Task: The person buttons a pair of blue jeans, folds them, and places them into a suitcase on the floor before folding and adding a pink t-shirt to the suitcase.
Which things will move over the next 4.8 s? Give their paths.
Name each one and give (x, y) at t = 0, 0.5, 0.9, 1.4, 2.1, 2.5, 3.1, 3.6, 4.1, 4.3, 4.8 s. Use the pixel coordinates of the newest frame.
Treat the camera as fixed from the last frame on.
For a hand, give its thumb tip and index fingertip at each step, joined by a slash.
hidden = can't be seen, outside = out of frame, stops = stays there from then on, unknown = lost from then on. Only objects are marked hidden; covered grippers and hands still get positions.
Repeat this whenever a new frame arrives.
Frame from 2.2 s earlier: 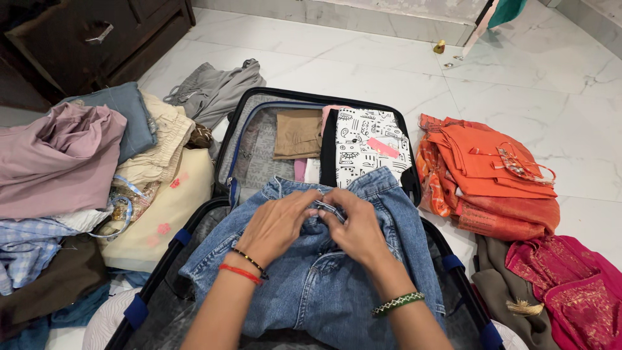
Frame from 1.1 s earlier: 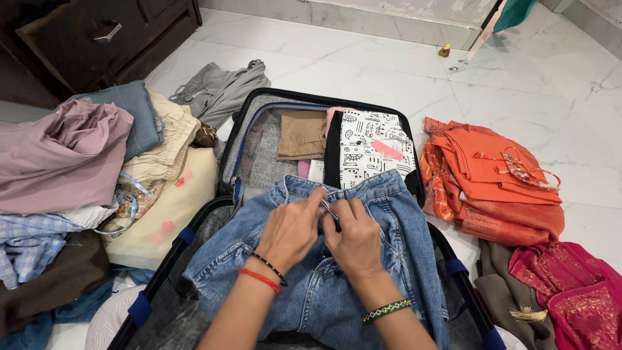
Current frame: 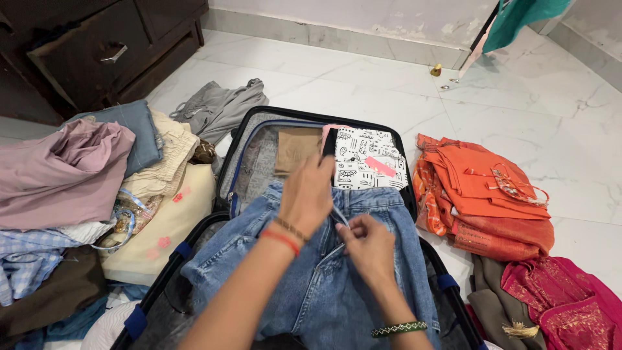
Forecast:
blue jeans: (316, 276) (317, 277) (314, 280) (308, 279) (309, 269) (309, 245) (339, 104) (366, 10) outside outside outside
left hand: (324, 177)/(330, 169) (315, 264)/(320, 259) (318, 251)/(320, 249) (308, 224)/(311, 225) (289, 205)/(250, 185) (267, 180)/(257, 175) outside outside unknown
right hand: (339, 226)/(347, 230) (340, 231)/(341, 229) (317, 264)/(336, 260) (311, 293)/(328, 287) (370, 218)/(413, 205) (376, 196)/(375, 190) outside outside unknown

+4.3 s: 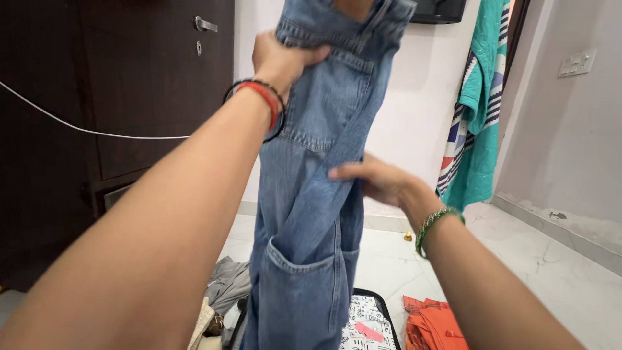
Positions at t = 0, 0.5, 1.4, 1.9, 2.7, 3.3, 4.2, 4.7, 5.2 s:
blue jeans: (313, 185) (312, 190) (298, 202) (288, 206) (343, 186) (336, 307) outside outside outside
left hand: (326, 53)/(311, 45) (308, 21)/(282, 16) (306, 88)/(291, 78) (293, 77)/(276, 66) (264, 58)/(250, 54) (195, 288)/(220, 266) outside/(163, 349) outside outside/(123, 345)
right hand: (334, 168)/(330, 152) (357, 145)/(371, 136) (305, 233)/(325, 214) (314, 231)/(318, 228) (385, 180)/(396, 186) (350, 326)/(351, 326) outside (208, 335)/(206, 324) outside

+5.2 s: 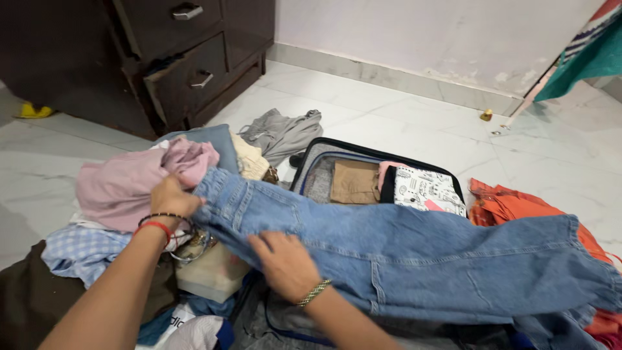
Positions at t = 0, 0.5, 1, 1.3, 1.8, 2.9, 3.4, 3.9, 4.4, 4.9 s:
blue jeans: (398, 258) (399, 253) (398, 252) (391, 257) (379, 254) (387, 257) (363, 263) (386, 269) (385, 268) (366, 266)
left hand: (205, 201)/(188, 186) (304, 260)/(305, 242) (324, 288)/(330, 281) (327, 309)/(341, 288) (312, 287)/(325, 278) (463, 227)/(444, 209) (344, 188)/(314, 171) (429, 254)/(418, 243) (436, 264)/(433, 254) (431, 233)/(410, 220)
right hand: (269, 261)/(252, 237) (365, 301)/(368, 280) (415, 290)/(409, 277) (419, 334)/(409, 306) (461, 310)/(449, 293) (477, 219)/(480, 217) (547, 316)/(582, 332) outside outside (547, 300)/(583, 301)

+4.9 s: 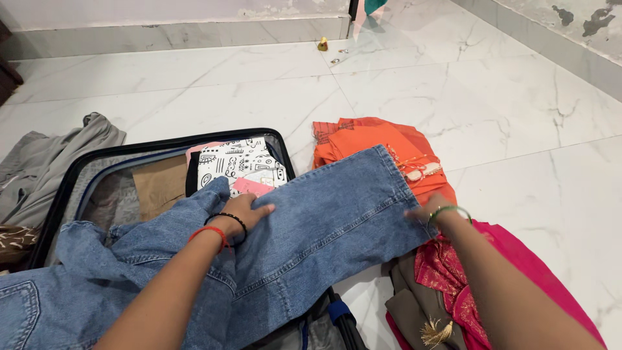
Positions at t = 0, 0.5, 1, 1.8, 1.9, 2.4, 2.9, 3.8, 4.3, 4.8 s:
blue jeans: (224, 274) (229, 267) (204, 282) (244, 262) (234, 268) (246, 257) (219, 271) (205, 283) (207, 290) (222, 283)
left hand: (273, 208)/(255, 200) (276, 214)/(256, 188) (138, 192)/(120, 191) (335, 227)/(346, 198) (315, 223)/(319, 205) (246, 238)/(225, 194) (280, 275)/(274, 252) (272, 327)/(282, 300) (254, 281)/(252, 269) (234, 252)/(224, 217)
right hand: (406, 215)/(433, 201) (448, 220)/(461, 223) (382, 192)/(391, 175) (439, 160)/(402, 162) (455, 187)/(421, 189) (473, 198)/(436, 196) (416, 241)/(414, 249) (421, 236)/(419, 235) (441, 267)/(483, 266) (309, 220)/(298, 187)

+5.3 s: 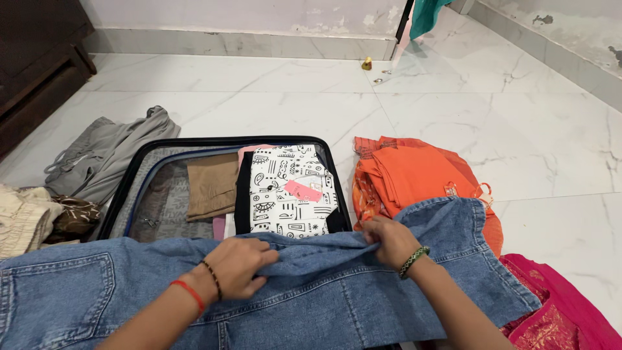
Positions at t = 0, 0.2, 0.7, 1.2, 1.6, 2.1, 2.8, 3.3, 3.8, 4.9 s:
blue jeans: (260, 294) (261, 294) (261, 282) (248, 275) (247, 277) (242, 281) (237, 282) (201, 303) (195, 296) (141, 298)
left hand: (261, 282)/(266, 263) (258, 263)/(253, 240) (225, 258)/(219, 218) (307, 295)/(315, 255) (362, 299)/(366, 266) (381, 310)/(375, 281) (376, 308)/(368, 280) (276, 211)/(297, 217) (294, 269)/(273, 229) (271, 310)/(284, 299)
right hand: (379, 246)/(375, 240) (371, 241)/(375, 228) (395, 207)/(393, 203) (459, 276)/(501, 277) (481, 269)/(491, 266) (464, 286)/(480, 259) (420, 253)/(440, 243) (302, 273)/(319, 257) (369, 256)/(395, 225) (190, 259)/(217, 205)

